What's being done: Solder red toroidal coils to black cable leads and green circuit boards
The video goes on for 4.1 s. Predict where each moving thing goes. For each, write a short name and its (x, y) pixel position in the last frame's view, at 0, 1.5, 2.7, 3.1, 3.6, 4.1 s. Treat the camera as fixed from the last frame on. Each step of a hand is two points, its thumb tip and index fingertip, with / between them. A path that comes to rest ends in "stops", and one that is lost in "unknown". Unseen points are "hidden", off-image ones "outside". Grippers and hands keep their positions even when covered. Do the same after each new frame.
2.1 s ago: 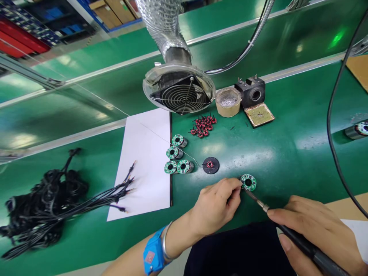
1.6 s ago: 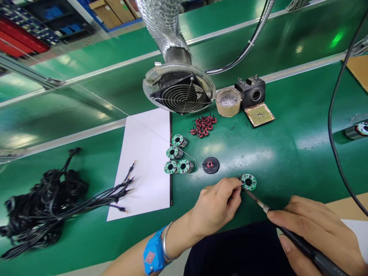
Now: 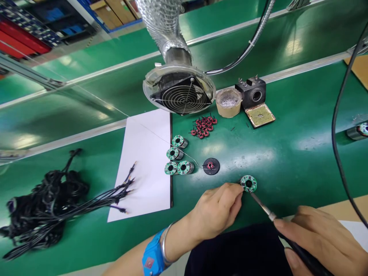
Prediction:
black soldering iron: (296, 247) (286, 208) (287, 203) (287, 200) (285, 206) (287, 203)
metal cylinder with round green circuit board: (248, 184) (254, 189) (255, 189) (257, 186) (256, 191) (253, 190)
left hand: (237, 195)/(244, 191) (245, 191)/(243, 196) (253, 192)/(244, 193) (257, 187)/(245, 189) (249, 186)/(247, 204) (247, 193)/(240, 198)
right hand: (292, 239)/(275, 224) (262, 196)/(258, 198) (262, 196)/(260, 195) (263, 193)/(261, 192) (266, 199)/(256, 202) (256, 201)/(257, 189)

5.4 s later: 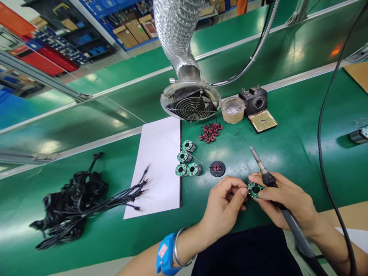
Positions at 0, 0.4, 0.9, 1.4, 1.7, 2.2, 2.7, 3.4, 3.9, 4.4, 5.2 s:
black soldering iron: (283, 205) (292, 207) (286, 201) (281, 204) (279, 203) (279, 200) (311, 244) (309, 246) (308, 247) (308, 247) (306, 251)
metal cylinder with round green circuit board: (255, 189) (261, 206) (258, 193) (255, 190) (254, 189) (255, 185) stops
left hand: (249, 189)/(246, 191) (256, 208)/(246, 193) (250, 195)/(245, 193) (254, 197)/(247, 198) (251, 195)/(246, 199) (248, 194)/(246, 198) (247, 196)/(246, 196) stops
right hand: (263, 198)/(258, 201) (265, 213)/(271, 209) (262, 201)/(263, 193) (260, 196)/(259, 195) (257, 196)/(257, 191) (258, 192)/(256, 184) (307, 237)/(289, 224) (301, 237)/(284, 227) (299, 236)/(281, 226) (299, 234)/(282, 226) (296, 236)/(277, 228)

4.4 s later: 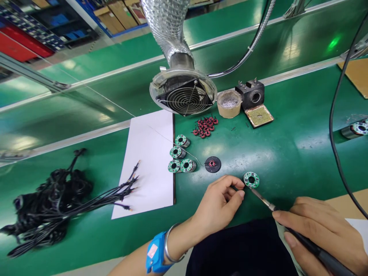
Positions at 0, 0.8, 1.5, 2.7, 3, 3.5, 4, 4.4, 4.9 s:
black soldering iron: (304, 239) (301, 243) (312, 229) (301, 239) (301, 240) (301, 240) (306, 242) stops
left hand: (244, 192)/(244, 190) (244, 193)/(244, 189) (248, 184)/(242, 181) (249, 188)/(244, 180) stops
right hand: (294, 227)/(278, 220) (291, 228)/(273, 222) (296, 217)/(284, 208) (292, 224)/(273, 220) (293, 224)/(275, 220) (291, 223)/(272, 219) (298, 230)/(279, 226) (296, 228)/(277, 223) (301, 232)/(283, 227)

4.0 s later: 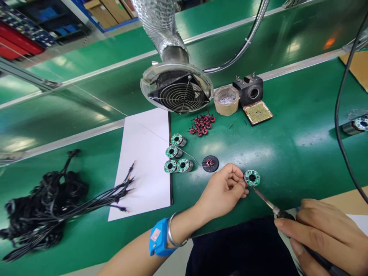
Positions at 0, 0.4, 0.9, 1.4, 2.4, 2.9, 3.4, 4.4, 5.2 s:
black soldering iron: (306, 244) (305, 243) (306, 245) (292, 219) (274, 187) (269, 187) (271, 186) (276, 187) (305, 207)
metal cylinder with round green circuit board: (252, 178) (252, 178) (252, 178) (252, 178) (254, 176) (251, 177) (252, 174) (252, 174) (246, 173)
thin silver solder wire: (169, 143) (169, 143) (169, 143) (169, 143) (169, 143) (166, 141) (168, 141) (171, 150) (175, 149)
left hand: (246, 186)/(243, 179) (248, 187)/(244, 180) (247, 187)/(244, 179) (246, 188)/(244, 179) (210, 180)/(215, 172) (200, 165)/(202, 167) (194, 168)/(199, 172) (241, 186)/(247, 183) (228, 179)/(231, 180)

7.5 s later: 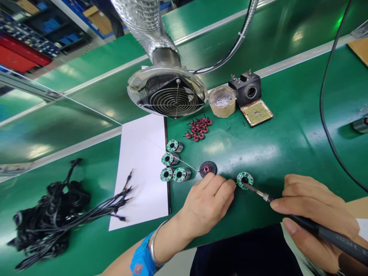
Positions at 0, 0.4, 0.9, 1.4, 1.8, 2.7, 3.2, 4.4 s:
black soldering iron: (306, 224) (306, 220) (306, 219) (308, 217) (312, 210) (307, 208) (313, 208) (318, 208)
thin silver solder wire: (168, 153) (168, 153) (168, 153) (168, 154) (168, 158) (169, 155) (168, 161) (169, 158)
left hand: (232, 188)/(234, 185) (231, 186)/(233, 186) (232, 187)/(233, 187) (232, 187)/(234, 188) (229, 187)/(231, 188) (233, 186)/(234, 186) (226, 188)/(228, 190) (229, 187)/(234, 187)
right hand: (288, 218)/(274, 210) (288, 216)/(274, 209) (288, 214)/(274, 209) (289, 218)/(275, 210) (293, 217)/(279, 206) (288, 213)/(272, 202) (293, 211)/(278, 203) (289, 204)/(277, 204)

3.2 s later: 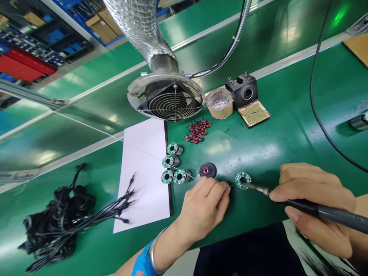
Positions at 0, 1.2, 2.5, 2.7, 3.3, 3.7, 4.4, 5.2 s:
black soldering iron: (308, 206) (313, 206) (321, 188) (316, 212) (305, 206) (303, 205) (310, 187) (254, 128)
metal cylinder with round green circuit board: (243, 181) (243, 181) (243, 181) (243, 181) (243, 181) (243, 181) (243, 181) (223, 207)
thin silver solder wire: (168, 164) (168, 161) (165, 158) (166, 157) (167, 161) (167, 161) (167, 161) (159, 155)
left hand: (225, 188)/(228, 190) (229, 187)/(233, 188) (229, 189)/(234, 190) (231, 188)/(236, 187) (230, 186)/(235, 185) (230, 187)/(236, 185) (228, 191)/(232, 188) (226, 212)/(219, 194)
right hand: (289, 210)/(273, 202) (284, 203)/(273, 203) (288, 177)/(276, 169) (302, 216)/(285, 208) (287, 210)/(271, 200) (287, 210)/(271, 201) (292, 192)/(278, 192) (238, 124)/(229, 111)

